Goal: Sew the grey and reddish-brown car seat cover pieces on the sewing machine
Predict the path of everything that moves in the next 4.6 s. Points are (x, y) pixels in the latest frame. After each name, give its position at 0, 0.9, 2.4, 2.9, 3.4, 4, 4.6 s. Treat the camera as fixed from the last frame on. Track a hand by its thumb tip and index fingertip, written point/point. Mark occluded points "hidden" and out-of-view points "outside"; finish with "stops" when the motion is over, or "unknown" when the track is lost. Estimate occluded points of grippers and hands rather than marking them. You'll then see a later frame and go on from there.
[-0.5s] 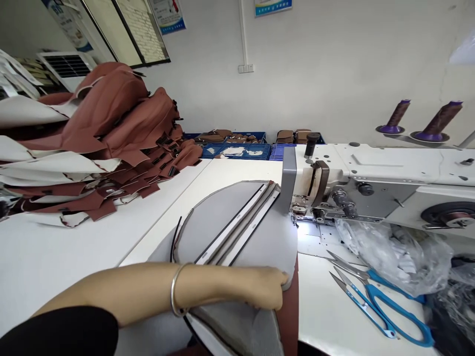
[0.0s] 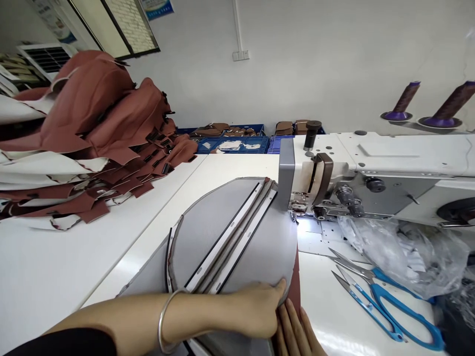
grey and reddish-brown car seat cover: (223, 277) (232, 257) (240, 226) (239, 223) (236, 227) (234, 228) (237, 215)
left hand: (271, 326)/(286, 279) (287, 293)/(294, 255) (293, 240)/(293, 238) unknown
right hand: (282, 338)/(276, 321) (290, 300)/(279, 286) (283, 272)/(280, 256) (274, 278)/(275, 263) unknown

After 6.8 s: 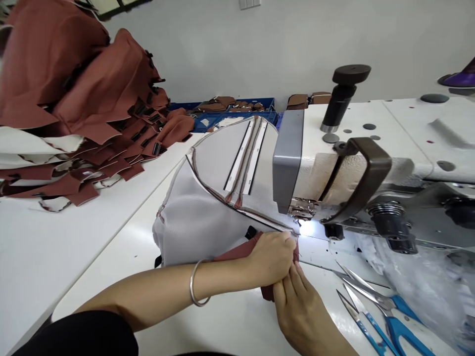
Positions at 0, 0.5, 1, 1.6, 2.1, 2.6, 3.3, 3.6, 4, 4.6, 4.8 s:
grey and reddish-brown car seat cover: (226, 203) (228, 197) (230, 197) (228, 194) (232, 188) (233, 189) (231, 191) (231, 195) (223, 212) stops
left hand: (290, 253)/(288, 258) (292, 233)/(291, 241) (293, 230)/(293, 239) (293, 231)/(292, 238) (287, 235)/(287, 236) (291, 238)/(287, 239) (292, 243)/(285, 249) (289, 261)/(287, 257) (286, 267)/(286, 269) (288, 253)/(288, 260) (287, 251)/(289, 257)
right hand: (285, 293)/(274, 273) (289, 274)/(278, 255) (289, 273)/(277, 254) (290, 263)/(281, 247) (278, 265)/(275, 253) (280, 264)/(272, 248) (281, 257)/(274, 247) (263, 253)/(253, 244) (279, 280)/(270, 271) (278, 275)/(270, 267) (278, 271)/(270, 258)

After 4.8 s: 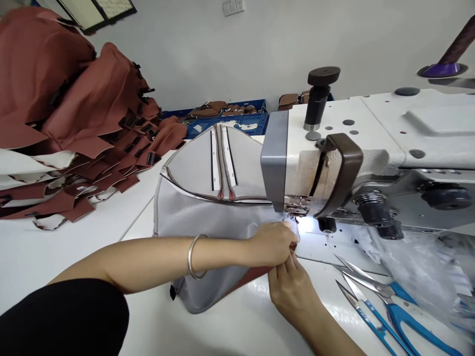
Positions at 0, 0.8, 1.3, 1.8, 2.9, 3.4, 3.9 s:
grey and reddish-brown car seat cover: (219, 213) (220, 205) (218, 204) (220, 199) (221, 195) (224, 193) (221, 197)
left hand: (287, 249)/(288, 255) (289, 234)/(286, 236) (281, 247)/(286, 246) (285, 236)/(284, 236) (282, 225)/(281, 225) (283, 224)/(282, 224) (284, 231)/(282, 229)
right hand: (279, 270)/(271, 258) (280, 262)/(273, 247) (282, 271)/(274, 266) (289, 256)/(281, 249) (296, 250)/(285, 233) stops

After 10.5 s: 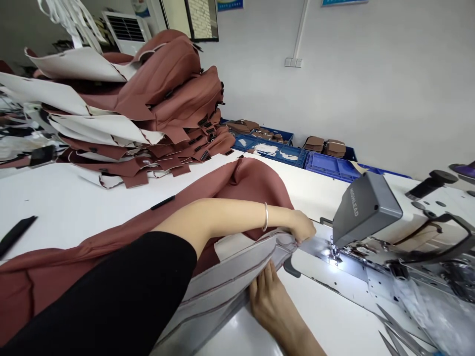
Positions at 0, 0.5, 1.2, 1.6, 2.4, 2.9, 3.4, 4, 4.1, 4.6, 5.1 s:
grey and reddish-brown car seat cover: (208, 252) (236, 262) (260, 270) (265, 272) (268, 255) (264, 256) (265, 292) (264, 296) (262, 295) (252, 299) (248, 259)
left hand: (297, 241)/(303, 244) (308, 232)/(317, 236) (330, 244)/(329, 238) (329, 244)/(334, 244) unknown
right hand: (256, 287)/(249, 271) (303, 282)/(289, 280) (341, 318)/(322, 298) (338, 319)/(322, 297) (338, 322)/(320, 304) (336, 318)/(321, 295) (336, 307)/(325, 286) (344, 304)/(336, 285) (344, 301)/(336, 282) (342, 292)/(335, 274) (338, 287)/(332, 270)

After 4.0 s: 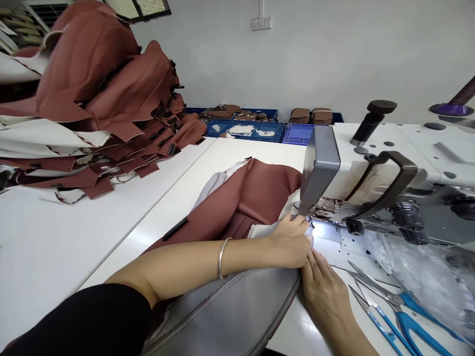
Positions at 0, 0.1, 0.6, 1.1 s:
grey and reddish-brown car seat cover: (230, 279) (229, 279) (220, 284) (216, 247)
left hand: (307, 246)/(305, 244) (307, 245)/(305, 242) (306, 240)/(302, 241) (304, 236)/(300, 235)
right hand: (310, 270)/(303, 254) (310, 268)/(303, 251) (310, 259)/(304, 243) (308, 254)/(303, 240)

